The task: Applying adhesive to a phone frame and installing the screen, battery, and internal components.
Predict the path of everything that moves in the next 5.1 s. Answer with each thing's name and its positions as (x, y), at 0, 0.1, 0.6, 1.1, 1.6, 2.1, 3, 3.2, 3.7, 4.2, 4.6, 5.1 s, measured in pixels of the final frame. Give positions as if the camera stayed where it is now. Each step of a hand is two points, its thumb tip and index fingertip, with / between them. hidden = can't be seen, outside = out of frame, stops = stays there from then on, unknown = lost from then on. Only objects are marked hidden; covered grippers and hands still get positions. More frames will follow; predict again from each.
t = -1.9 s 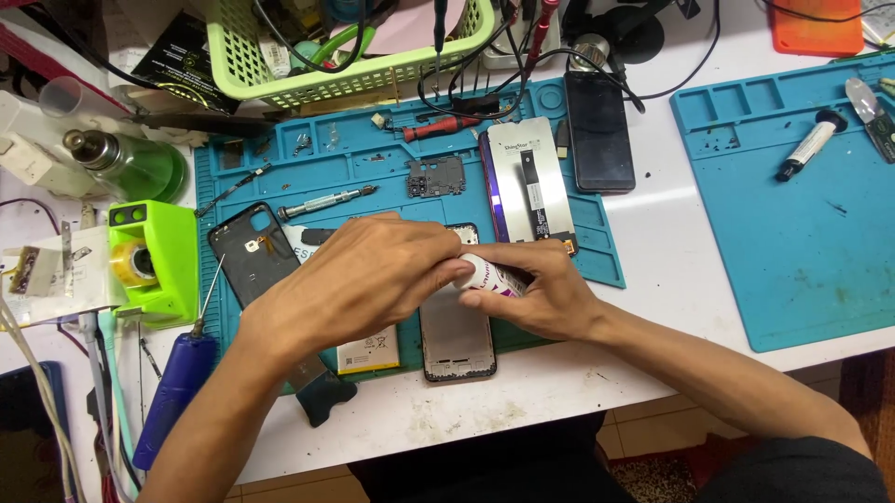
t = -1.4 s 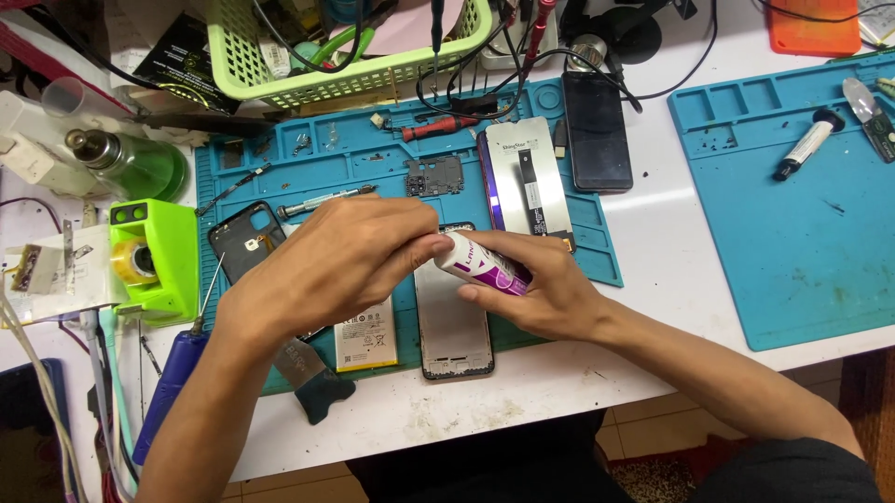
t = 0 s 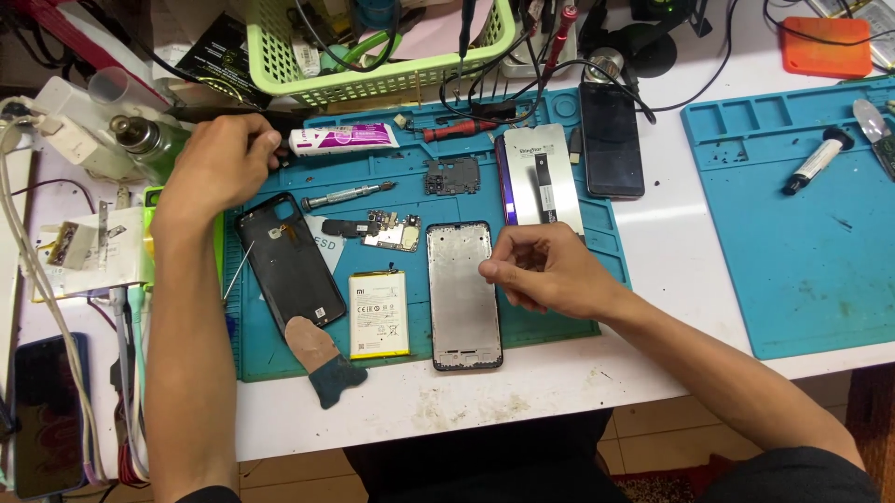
phone frame with silver plate: (463, 296) (463, 296) (463, 296) (463, 296) (462, 317) (494, 313) (466, 291) (472, 288) (628, 281) (641, 254) (629, 259) (618, 269)
replacement screen with flex cable: (541, 182) (541, 182) (541, 182) (541, 182) (541, 182) (541, 182) (541, 182) (541, 182) (541, 182) (544, 192) (536, 193) (520, 198)
left hand: (275, 135)/(282, 153) (273, 142)/(278, 156) (409, 286)/(419, 257) (405, 286)/(408, 260) (386, 285)/(408, 264) (321, 285)/(328, 270) (327, 281)/(327, 294) (355, 262)/(360, 259) (513, 200)/(518, 190) (528, 187)/(507, 164) (525, 201)/(504, 172) (518, 211)/(490, 185)
right hand: (479, 268)/(501, 285) (482, 264)/(497, 287) (527, 299)/(520, 249) (520, 322)/(513, 262) (494, 309)/(470, 262) (526, 295)/(478, 247) (504, 289)/(449, 238) (507, 287)/(452, 237) (694, 287)/(614, 221) (698, 240)/(617, 189) (679, 242)/(601, 193) (660, 249)/(585, 197)

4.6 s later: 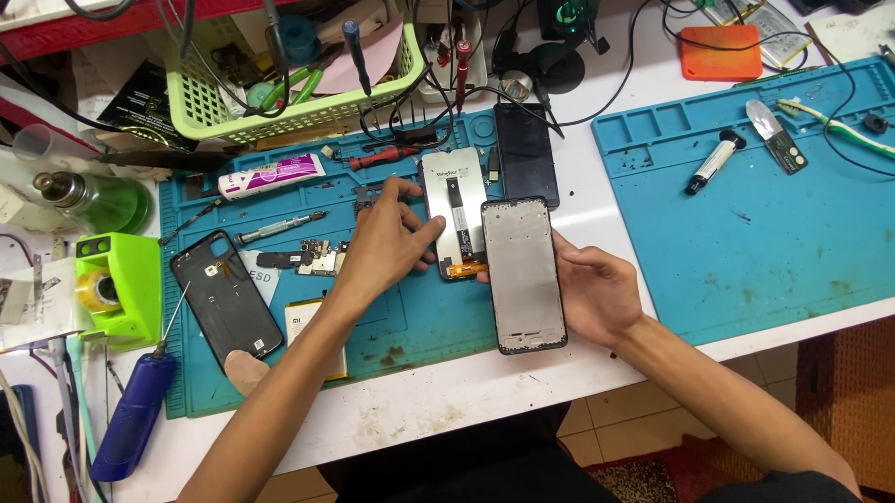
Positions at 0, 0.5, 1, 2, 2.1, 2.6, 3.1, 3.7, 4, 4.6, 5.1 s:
phone frame with silver plate: (523, 275) (511, 286) (444, 290) (407, 259) (421, 250) (429, 250) (432, 251) stops
replacement screen with flex cable: (456, 212) (445, 218) (315, 215) (310, 283) (317, 296) (335, 302) (341, 302) (336, 292) (334, 288) (363, 301) (363, 300)
left hand: (439, 223)/(421, 196) (436, 233)/(413, 208) (330, 214)/(339, 205) (313, 326)/(276, 240) (322, 340)/(292, 259) (341, 344)/(308, 261) (347, 344)/(313, 260) (341, 336)/(305, 254) (339, 330)/(303, 248) (367, 343)/(337, 261) (370, 341)/(338, 258)
right hand: (567, 256)/(508, 211) (547, 265)/(492, 217) (484, 238)/(425, 224) (458, 251)/(406, 204) (472, 251)/(423, 196) (475, 253)/(430, 194) (478, 257)/(432, 195) (475, 263)/(431, 197) (477, 262)/(431, 198) (480, 263)/(436, 195) (473, 270)/(437, 195)

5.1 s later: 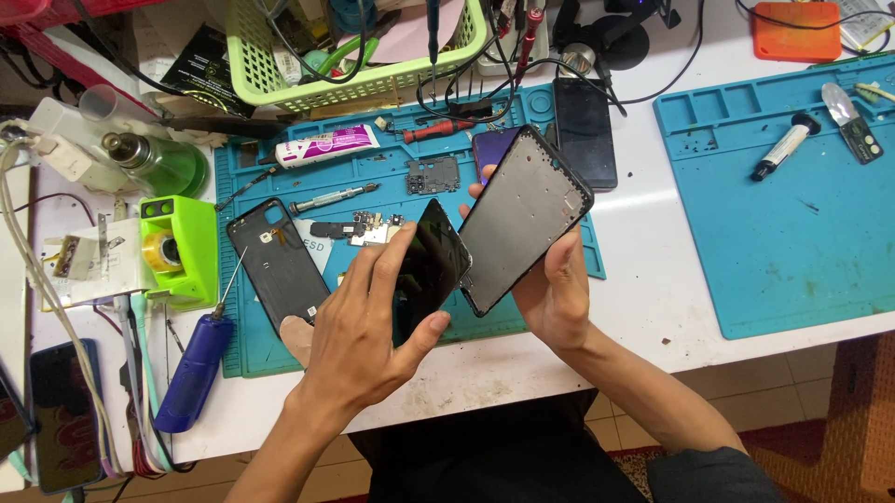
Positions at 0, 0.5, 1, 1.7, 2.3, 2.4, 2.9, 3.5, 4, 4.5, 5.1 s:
phone frame with silver plate: (522, 221) (523, 219) (520, 221) (499, 231) (481, 252) (480, 253) (475, 258) (476, 249) (475, 252) (469, 259) (468, 263)
replacement screen with flex cable: (428, 270) (430, 269) (423, 247) (385, 236) (404, 276) (409, 276) (415, 278) (449, 260) (453, 263) (452, 270) (451, 275)
left hand: (440, 309)/(409, 226) (442, 309)/(411, 227) (436, 287)/(400, 207) (416, 293)/(374, 201) (437, 330)/(393, 230) (439, 326)/(399, 233) (444, 324)/(401, 231) (470, 315)/(422, 213) (471, 315)/(427, 216) (470, 322)/(426, 223) (469, 324)/(427, 226)
right hand: (566, 240)/(516, 164) (568, 245)/(514, 167) (560, 248)/(512, 167) (534, 274)/(518, 176) (507, 307)/(492, 199) (509, 309)/(494, 200) (499, 310)/(483, 204) (495, 312)/(477, 206) (488, 313)/(454, 215) (476, 326)/(446, 221) (475, 326)/(446, 227)

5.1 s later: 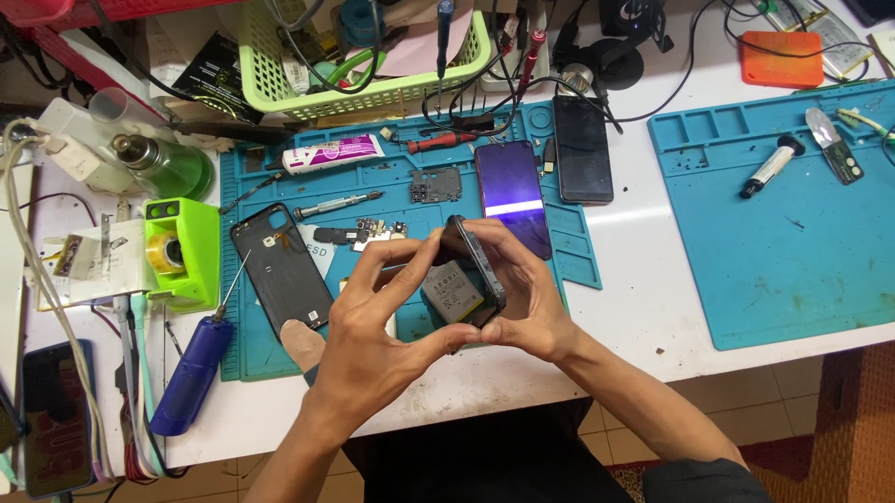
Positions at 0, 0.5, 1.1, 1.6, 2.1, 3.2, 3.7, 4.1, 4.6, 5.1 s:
phone frame with silver plate: (475, 268) (483, 290) (516, 263) (514, 258) (506, 260) (492, 306) (489, 314) (483, 292) (447, 261) (443, 271)
replacement screen with flex cable: (459, 279) (481, 291) (516, 263) (514, 258) (506, 260) (492, 306) (489, 314) (483, 292) hidden hidden
left hand: (474, 328)/(436, 231) (469, 316)/(441, 235) (467, 351)/(457, 323) (476, 347)/(467, 317) (484, 357)/(498, 333) (497, 382)/(502, 296) (499, 368)/(508, 306) (498, 350)/(496, 294) (439, 270)/(431, 236) (422, 253)/(421, 237)
right hand: (483, 327)/(454, 233) (541, 259)/(463, 215) (587, 214)/(486, 190) (586, 215)/(488, 195) (569, 218)/(482, 190) (545, 303)/(478, 221) (474, 235)/(439, 275) (495, 244)/(449, 242) (458, 265)/(473, 192) (503, 238)/(499, 182)

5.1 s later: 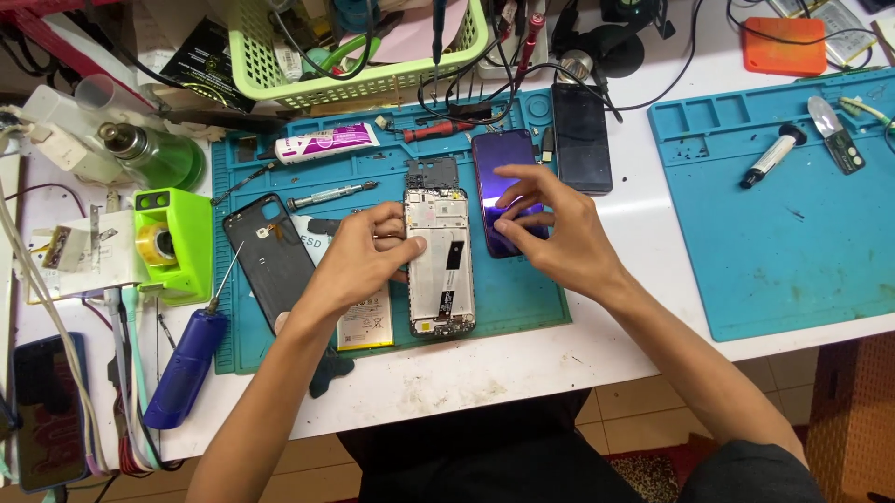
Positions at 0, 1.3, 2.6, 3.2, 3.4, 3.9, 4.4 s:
left hand: (418, 244)/(417, 228) (429, 269)/(423, 202) (436, 295)/(434, 239) (437, 291)/(435, 233) (438, 292)/(436, 233) (439, 290)/(438, 232) (396, 237)/(411, 213)
right hand: (500, 229)/(496, 171) (468, 264)/(466, 240) (460, 310)/(442, 234) (457, 315)/(441, 228) stops

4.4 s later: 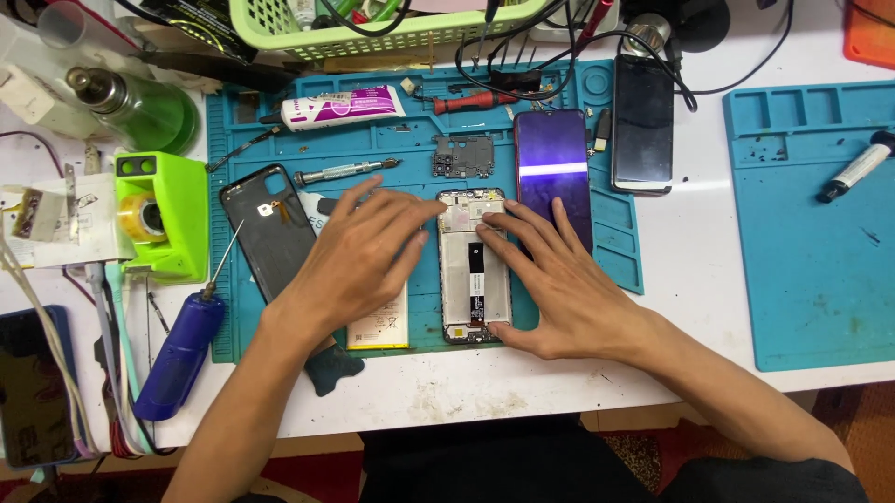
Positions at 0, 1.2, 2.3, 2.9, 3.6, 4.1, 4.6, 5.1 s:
phone motherboard: hidden (393, 221) (471, 223) (482, 212) (479, 211) stops
left hand: (422, 236)/(442, 210) (393, 243)/(384, 204) (447, 232)/(449, 186) (425, 210)/(437, 189) (426, 215)/(440, 193) stops
right hand: (485, 331)/(475, 227) (487, 322)/(477, 235) (488, 253)/(482, 206) (504, 234)/(506, 188) (499, 231)/(501, 187) (497, 231)/(499, 186) stops

